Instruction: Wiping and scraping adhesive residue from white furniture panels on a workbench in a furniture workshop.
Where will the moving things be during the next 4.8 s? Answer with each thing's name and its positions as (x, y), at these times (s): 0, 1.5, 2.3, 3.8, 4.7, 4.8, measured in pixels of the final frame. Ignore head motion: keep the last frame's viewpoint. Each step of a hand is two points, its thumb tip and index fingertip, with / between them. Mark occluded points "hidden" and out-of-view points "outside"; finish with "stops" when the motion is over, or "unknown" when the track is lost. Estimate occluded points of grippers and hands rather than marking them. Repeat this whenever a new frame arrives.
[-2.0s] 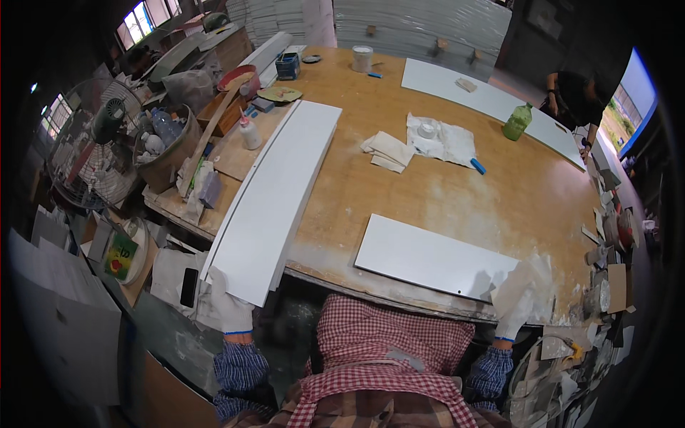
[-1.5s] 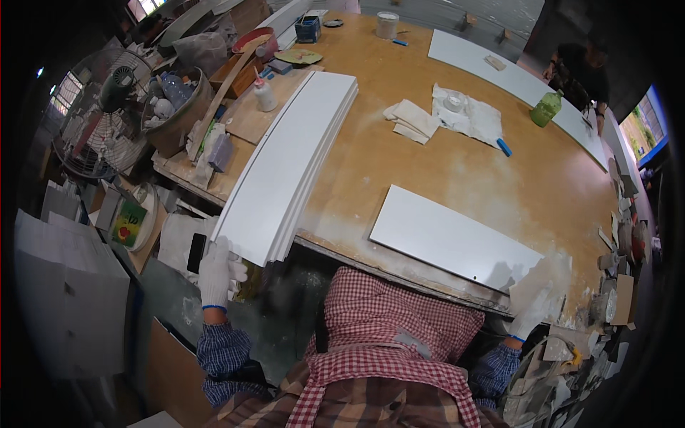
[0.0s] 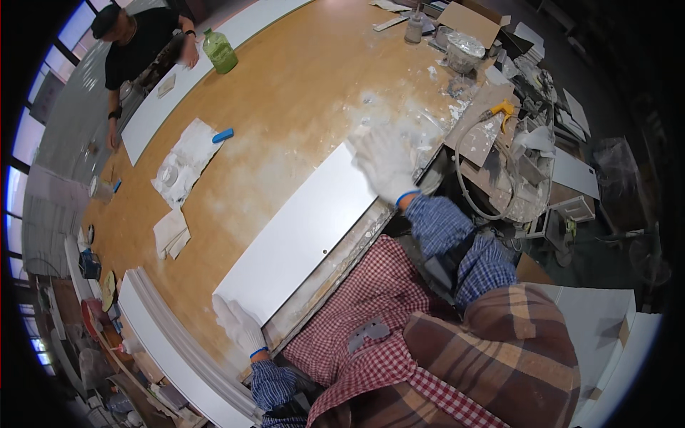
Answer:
beige wiping cloth: (372, 150) (355, 143) (318, 210) (363, 140) (377, 144) (344, 164)
left hand: (232, 304)/(216, 297) (239, 302)/(226, 295) (243, 302)/(229, 293) (235, 307)/(221, 297) (244, 306)/(231, 295) (243, 308)/(228, 297)
right hand: (355, 168)/(352, 150) (336, 159)/(335, 143) (303, 226)/(299, 211) (341, 156)/(337, 139) (355, 153)/(355, 134) (326, 183)/(323, 162)

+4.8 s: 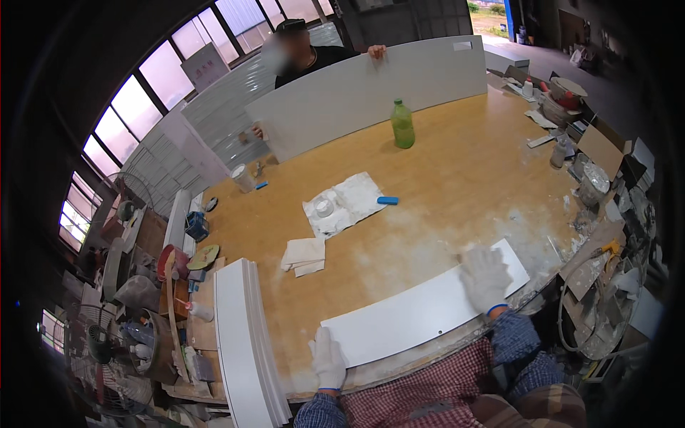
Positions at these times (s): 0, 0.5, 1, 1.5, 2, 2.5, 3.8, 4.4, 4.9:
beige wiping cloth: (479, 267) (374, 331) (479, 264) (377, 331) (507, 245) (417, 299) (333, 354) (354, 364) (377, 352)
left hand: (334, 345)/(325, 330) (336, 345)/(327, 329) (338, 343)/(329, 329) (333, 346)/(325, 331) (349, 338)/(338, 324) (480, 320)/(479, 298) (502, 343)/(497, 324) (487, 332)/(482, 313) (492, 343)/(489, 324)
right hand: (460, 277)/(463, 259) (367, 339)/(360, 324) (461, 274)/(461, 258) (368, 342)/(361, 328) (495, 256)/(496, 233) (417, 306)/(400, 291) (343, 372)/(317, 363) (358, 386)/(337, 382) (377, 373)/(360, 368)

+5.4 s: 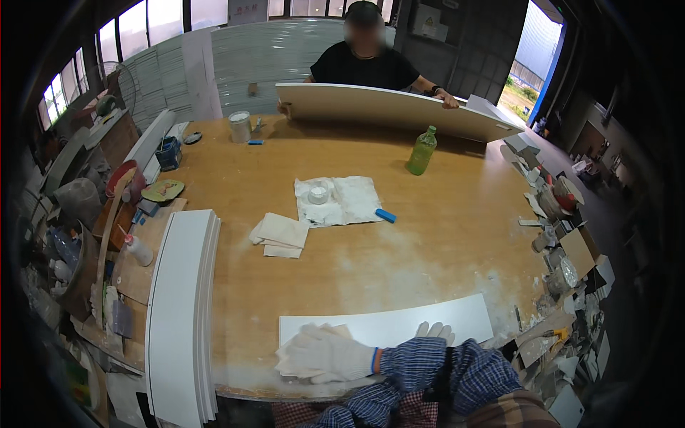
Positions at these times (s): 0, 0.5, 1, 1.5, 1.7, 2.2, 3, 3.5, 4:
beige wiping cloth: (308, 351) (283, 327) (310, 323) (296, 335) (300, 342) (295, 343) (293, 368) (299, 324) (293, 348)
left hand: (440, 369)/(443, 351) (447, 356)/(451, 338) (452, 352)/(457, 334) (452, 347)/(457, 330) (454, 346)/(460, 329) (447, 343)/(451, 331) unknown
right hand: (311, 381)/(289, 359) (281, 358)/(264, 331) (301, 350)/(287, 328) (296, 355)/(279, 335) (300, 372)/(276, 355) (295, 362)/(272, 345) (291, 379)/(271, 363) (289, 358)/(274, 339) (285, 363)/(267, 347)

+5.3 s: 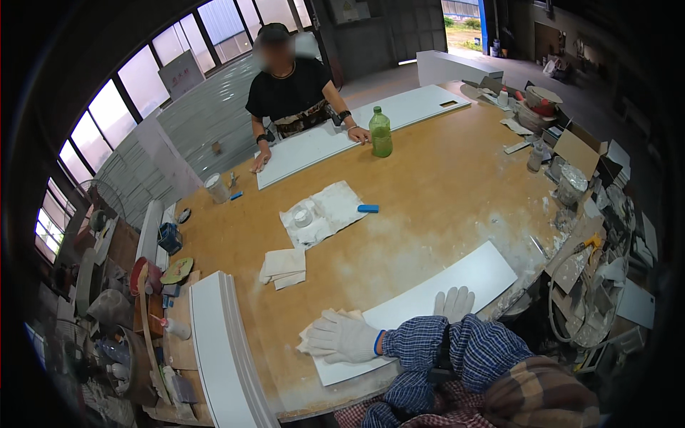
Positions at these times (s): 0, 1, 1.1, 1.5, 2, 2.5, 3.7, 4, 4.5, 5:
beige wiping cloth: (330, 334) (500, 245) (477, 261) (338, 362) (505, 273) (504, 273) (457, 255) (400, 350) (435, 293) (445, 255)
white grooved furniture panel: (415, 311) (415, 311) (415, 311) (415, 311) (413, 314) (416, 332) (409, 341) (415, 329) (407, 331) (405, 333)
left hand: (472, 315)/(471, 293) (320, 407)/(311, 392) (307, 409)/(297, 396) (305, 383)/(293, 371) (323, 374)/(309, 365) (334, 402)/(327, 379) (331, 401)/(342, 396) (345, 404)/(357, 400) (340, 400)/(349, 394) (340, 397)/(349, 393)
right hand: (327, 367)/(310, 358) (472, 258)/(471, 248) (461, 267)/(462, 254) (330, 378)/(319, 365) (495, 279)/(498, 255) (505, 276)/(502, 266) (442, 273)/(436, 256) (392, 358)/(388, 343) (422, 308)/(418, 292) (433, 269)/(430, 254)

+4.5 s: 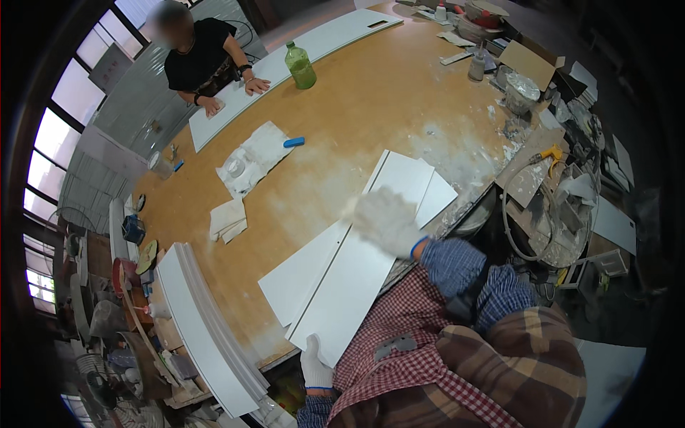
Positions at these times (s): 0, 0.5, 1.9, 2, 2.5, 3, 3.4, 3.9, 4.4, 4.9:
beige wiping cloth: (375, 214) (382, 174) (329, 306) (352, 247) (318, 343) (319, 337) (372, 224) (306, 330) (399, 199) (333, 273)
white grooved furniture panel: (362, 257) (361, 259) (376, 251) (366, 264) (368, 258) (358, 249) (356, 251) (353, 246) (365, 255) (372, 243)
left hand: (309, 336)/(319, 329) (308, 334)/(318, 328) (299, 347)/(321, 328) (294, 356)/(322, 330) (285, 355)/(309, 321) (291, 332)/(302, 311) (310, 322)/(318, 305) (275, 334)/(297, 309) (341, 324)/(344, 312) (342, 328)/(346, 317)
right hand: (364, 231)/(357, 215) (371, 190)/(366, 175) (330, 323)/(314, 313) (343, 274)/(329, 264) (328, 359)/(304, 357) (335, 355)/(308, 350) (371, 246)/(347, 231) (314, 350)/(291, 346) (400, 208)/(389, 185) (332, 294)/(314, 282)

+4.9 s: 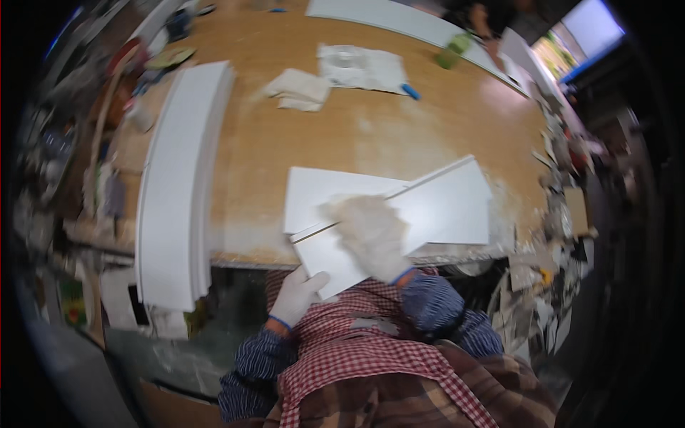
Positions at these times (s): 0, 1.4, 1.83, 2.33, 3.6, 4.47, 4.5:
beige wiping cloth: (366, 223) (386, 236) (485, 193) (484, 198) (401, 212) (453, 201) (445, 201)
white grooved furniture panel: (405, 223) (389, 216) (397, 223) (231, 191) (173, 181) stops
left hand: (322, 276)/(327, 267) (291, 262)/(297, 256) (328, 247)/(341, 254) (204, 298)/(229, 285) (284, 220)/(278, 202) (278, 221)/(268, 200) (278, 221)/(267, 199)
right hand: (347, 239)/(340, 216) (363, 262)/(356, 244) (488, 183)/(495, 170) (484, 182)/(491, 171) (388, 221)/(386, 201) (441, 191)/(448, 183) (430, 194)/(437, 185)

